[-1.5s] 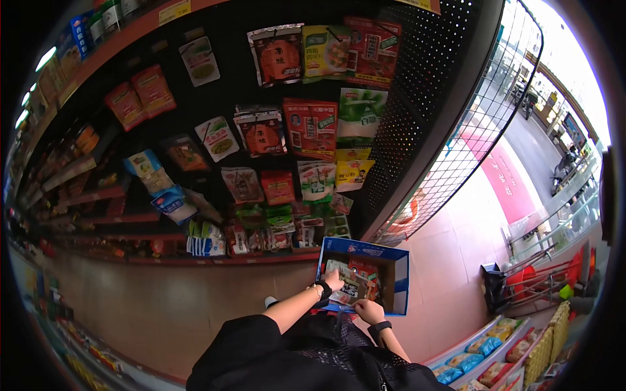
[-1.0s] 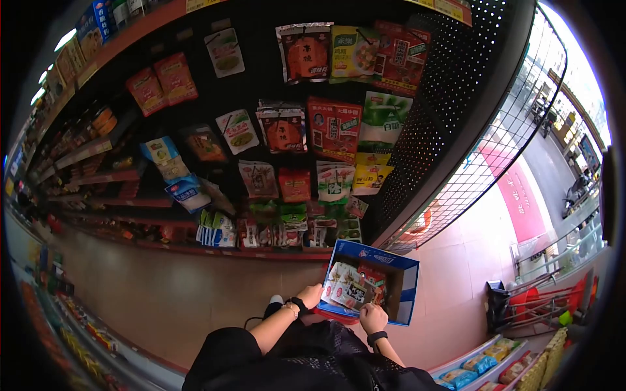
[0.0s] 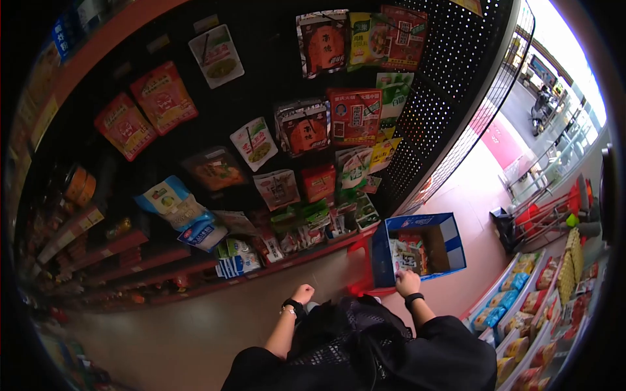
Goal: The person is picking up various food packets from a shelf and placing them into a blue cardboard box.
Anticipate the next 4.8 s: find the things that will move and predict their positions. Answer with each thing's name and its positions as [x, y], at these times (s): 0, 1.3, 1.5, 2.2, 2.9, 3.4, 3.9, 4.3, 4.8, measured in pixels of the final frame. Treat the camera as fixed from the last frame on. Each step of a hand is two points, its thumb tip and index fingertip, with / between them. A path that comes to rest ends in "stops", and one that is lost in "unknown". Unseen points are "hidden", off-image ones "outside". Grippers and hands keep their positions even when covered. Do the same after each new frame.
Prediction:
red and yellow seasoning packet: [319, 182] [317, 176] [318, 178] [327, 194] [319, 258] [324, 285] [367, 270] [420, 250] [436, 248]
left hand: [312, 286]/[312, 288] [314, 180]/[302, 171] [314, 183]/[303, 175] [318, 188]/[308, 178] [312, 253]/[309, 252] [316, 283]/[314, 279] [371, 260]/[370, 257] [433, 238]/[432, 236] [438, 237]/[437, 235]
right hand: [401, 272]/[399, 271] [337, 170]/[336, 157] [335, 169]/[334, 159] [341, 175]/[340, 174] [325, 250]/[322, 247] [329, 279]/[325, 277] [386, 266]/[384, 261] [431, 254]/[428, 244] [449, 248]/[448, 242]

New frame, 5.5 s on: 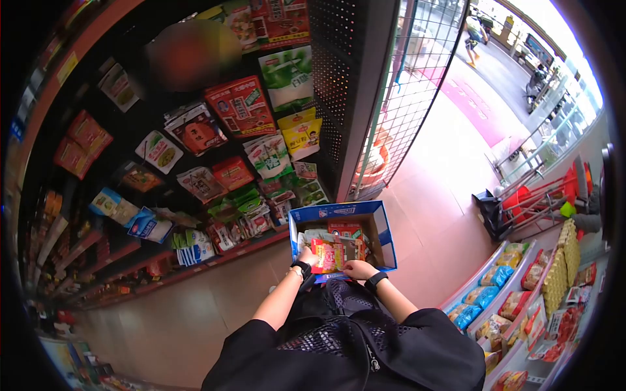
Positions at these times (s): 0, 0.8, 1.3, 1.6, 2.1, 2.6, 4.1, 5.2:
blue cardboard box: [342, 239] [336, 241] [328, 244] [324, 242] [322, 242] [333, 238] [333, 229] [333, 229]
red and yellow seasoning packet: [233, 173] [233, 173] [233, 173] [233, 173] [233, 173] [233, 173] [220, 165] [211, 174]
left hand: [318, 251]/[315, 248] [254, 254]/[257, 256] [218, 265]/[221, 266] [203, 268]/[207, 270] [197, 265]/[200, 266] [205, 212]/[207, 209] [214, 170]/[211, 163] [209, 170]/[211, 169]
right hand: [343, 269]/[344, 267] [297, 271]/[299, 271] [292, 268]/[293, 269] [290, 269]/[292, 270] [289, 268]/[292, 270] [294, 267]/[294, 268] [239, 176]/[239, 174] [230, 173]/[234, 167]

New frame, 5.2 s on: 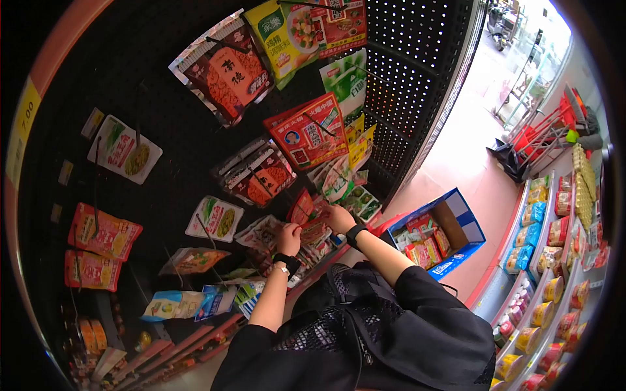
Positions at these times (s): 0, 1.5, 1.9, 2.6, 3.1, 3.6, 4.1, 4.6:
red and yellow seasoning packet: [314, 230] [429, 231] [421, 234] [433, 231] [430, 219] stops
left hand: [299, 224]/[298, 222] [408, 231]/[409, 231] [400, 236]/[398, 243] [410, 241]/[407, 248] [372, 233]/[373, 235] [341, 204]/[333, 190] [336, 188]/[325, 175] [335, 177]/[333, 181]
right hand: [323, 218]/[322, 209] [411, 254]/[403, 264] [409, 247]/[402, 251] [425, 244]/[424, 246] [413, 255]/[414, 261] [378, 205]/[378, 209] [354, 201]/[354, 199] [368, 202]/[367, 201]

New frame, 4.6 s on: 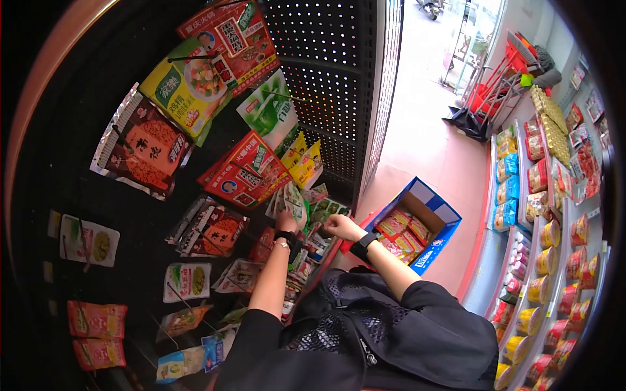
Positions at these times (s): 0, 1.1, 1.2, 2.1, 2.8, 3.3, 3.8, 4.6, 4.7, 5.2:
blue cardboard box: [411, 227] [411, 227] [411, 227] [411, 227] [411, 227] [411, 227] [402, 237] [402, 242] stops
green and white food pouch: [292, 205] [307, 236] [310, 239] [390, 241] [395, 240] [386, 249] [390, 238] stops
left hand: [290, 206]/[290, 210] [282, 230]/[289, 228] [284, 228]/[289, 225] [384, 246]/[388, 242] [395, 229]/[390, 225] [365, 253]/[363, 252] [359, 267]/[368, 253] [343, 282]/[346, 269] [334, 289]/[333, 283] [306, 311]/[306, 309]
right hand: [326, 225]/[326, 224] [324, 258]/[321, 250] [329, 261]/[327, 256] [406, 244]/[435, 232] [428, 238]/[428, 235] [392, 269]/[392, 267] [389, 271]/[388, 266] [381, 278]/[388, 277] stops

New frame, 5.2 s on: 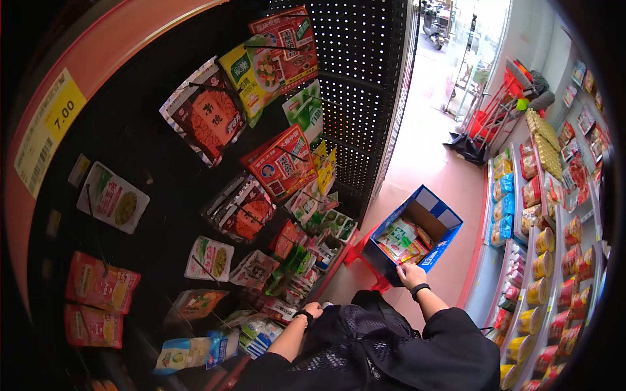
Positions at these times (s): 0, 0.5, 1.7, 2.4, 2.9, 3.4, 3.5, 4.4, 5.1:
blue cardboard box: [413, 235] [421, 235] [428, 237] [427, 236] [426, 235] [425, 235] [426, 235] [415, 233] [418, 238]
left hand: [322, 309]/[321, 307] [343, 286]/[345, 289] [411, 267]/[406, 272] [410, 266]/[404, 269] [409, 266]/[405, 268] [410, 267]/[405, 264] [411, 266]/[406, 264] [404, 262]/[401, 260] [405, 263]/[402, 260]
right hand: [397, 266]/[403, 269] [405, 266]/[407, 268] [436, 271]/[434, 267] [436, 270]/[435, 266] [437, 270]/[437, 266] [438, 270]/[437, 266] [439, 270]/[438, 264] [432, 262]/[430, 259] [424, 228]/[418, 226]

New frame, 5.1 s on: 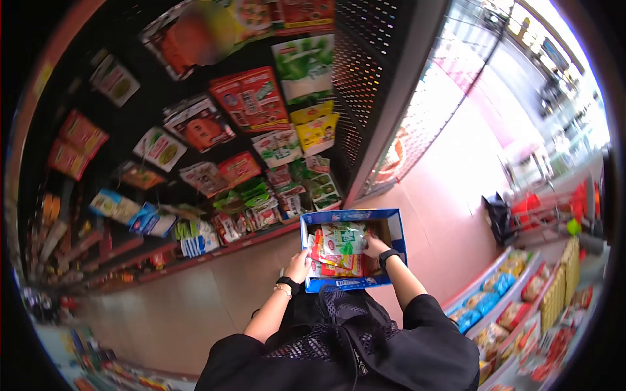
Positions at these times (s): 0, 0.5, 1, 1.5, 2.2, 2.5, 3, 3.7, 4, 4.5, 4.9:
red and yellow seasoning packet: hidden hidden [346, 269] [346, 269] [320, 247] [322, 245] [324, 242] [318, 234] [321, 241] [283, 256] [277, 267]
red and yellow seasoning packet: hidden hidden [324, 247] [314, 248] [252, 281] [268, 265] [281, 273] [298, 253] [326, 236] [278, 249] [270, 260]
left hand: [308, 257]/[309, 252] [310, 261]/[312, 256] [328, 263]/[325, 243] [299, 248]/[301, 245] [234, 283]/[238, 279] [251, 264]/[255, 259] [262, 273]/[267, 269] [297, 250]/[299, 242] [304, 252]/[311, 236] [269, 255]/[266, 246] [261, 263]/[258, 255]
right hand: [365, 245]/[363, 238] [367, 254]/[367, 255] [370, 242]/[370, 243] [353, 233]/[351, 227] [323, 259]/[325, 239] [327, 252]/[329, 252] [330, 252]/[332, 251] [326, 260]/[323, 249] [318, 267]/[317, 256] [335, 250]/[330, 246] [330, 255]/[328, 252]

